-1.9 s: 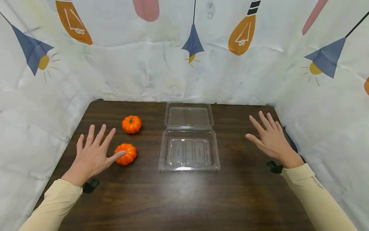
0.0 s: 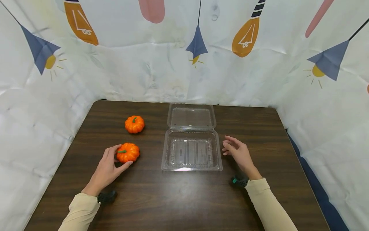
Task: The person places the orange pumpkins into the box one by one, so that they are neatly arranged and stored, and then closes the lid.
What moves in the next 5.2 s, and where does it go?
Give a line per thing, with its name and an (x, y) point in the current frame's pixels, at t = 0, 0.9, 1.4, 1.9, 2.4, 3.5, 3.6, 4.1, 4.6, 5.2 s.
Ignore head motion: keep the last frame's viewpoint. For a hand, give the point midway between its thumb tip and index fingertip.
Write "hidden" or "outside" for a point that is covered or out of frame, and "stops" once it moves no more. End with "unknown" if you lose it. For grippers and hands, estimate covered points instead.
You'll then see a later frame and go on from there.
small orange pumpkin: (128, 153) (130, 152) (132, 150) (140, 145) (149, 140) (180, 137) (182, 137) (192, 141) (196, 144) (199, 146)
left hand: (118, 155) (120, 154) (122, 152) (130, 147) (139, 142) (173, 138) (175, 138) (185, 141) (190, 144) (194, 146)
right hand: (220, 141) (214, 147) stops

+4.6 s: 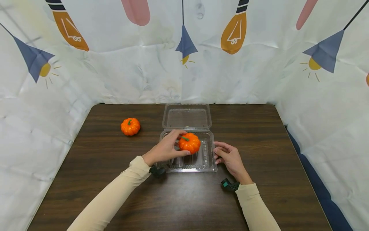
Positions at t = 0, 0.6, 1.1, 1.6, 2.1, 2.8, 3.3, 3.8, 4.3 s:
small orange pumpkin: (190, 144) (193, 147) (195, 150) (196, 152) (197, 155) stops
left hand: (183, 144) (187, 147) (189, 151) (191, 153) (188, 149) (160, 133) (135, 125) (119, 125) (110, 128)

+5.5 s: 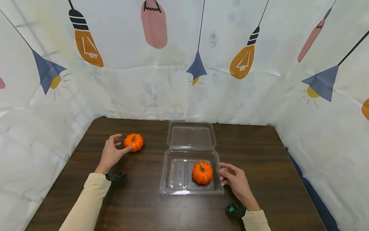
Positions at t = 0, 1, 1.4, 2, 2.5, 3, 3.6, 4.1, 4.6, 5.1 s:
small orange pumpkin: (134, 142) (135, 142) (133, 142) (138, 141) (146, 142) (154, 144) (161, 149) (170, 154) (176, 159) (181, 163)
left hand: (119, 141) (125, 142) (123, 142) (128, 142) (137, 143) (146, 145) (153, 150) (161, 156) (168, 161) (174, 164)

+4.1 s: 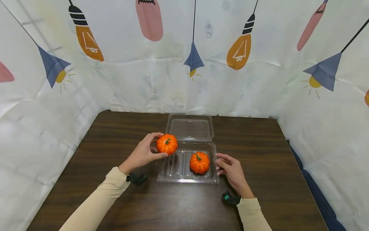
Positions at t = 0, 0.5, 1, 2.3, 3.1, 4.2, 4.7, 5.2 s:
small orange pumpkin: (167, 144) (173, 149) (178, 153) (182, 157) (182, 159) stops
left hand: (159, 146) (166, 151) (171, 154) (176, 157) (175, 157) (166, 142) (158, 134) (156, 132)

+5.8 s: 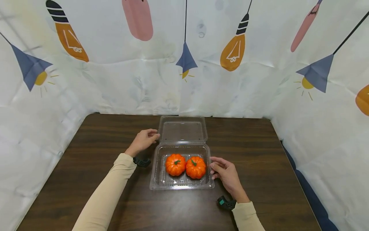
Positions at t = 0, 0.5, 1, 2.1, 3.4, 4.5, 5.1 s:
left hand: (152, 134) (153, 132) (154, 131) (154, 131) (152, 126) stops

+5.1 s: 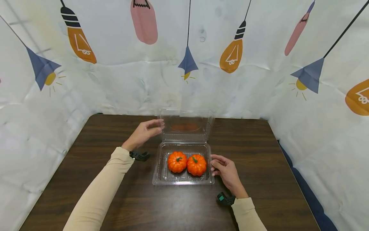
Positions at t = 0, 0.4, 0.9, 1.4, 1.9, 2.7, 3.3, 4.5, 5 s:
clear plastic box lid: (186, 124) (186, 126) (186, 128) (187, 131) (186, 135) (186, 142) (185, 147) (184, 157) (184, 158)
left hand: (156, 126) (154, 121) (152, 121) (154, 127) (155, 131) (156, 139) (155, 145) (155, 159) (156, 163)

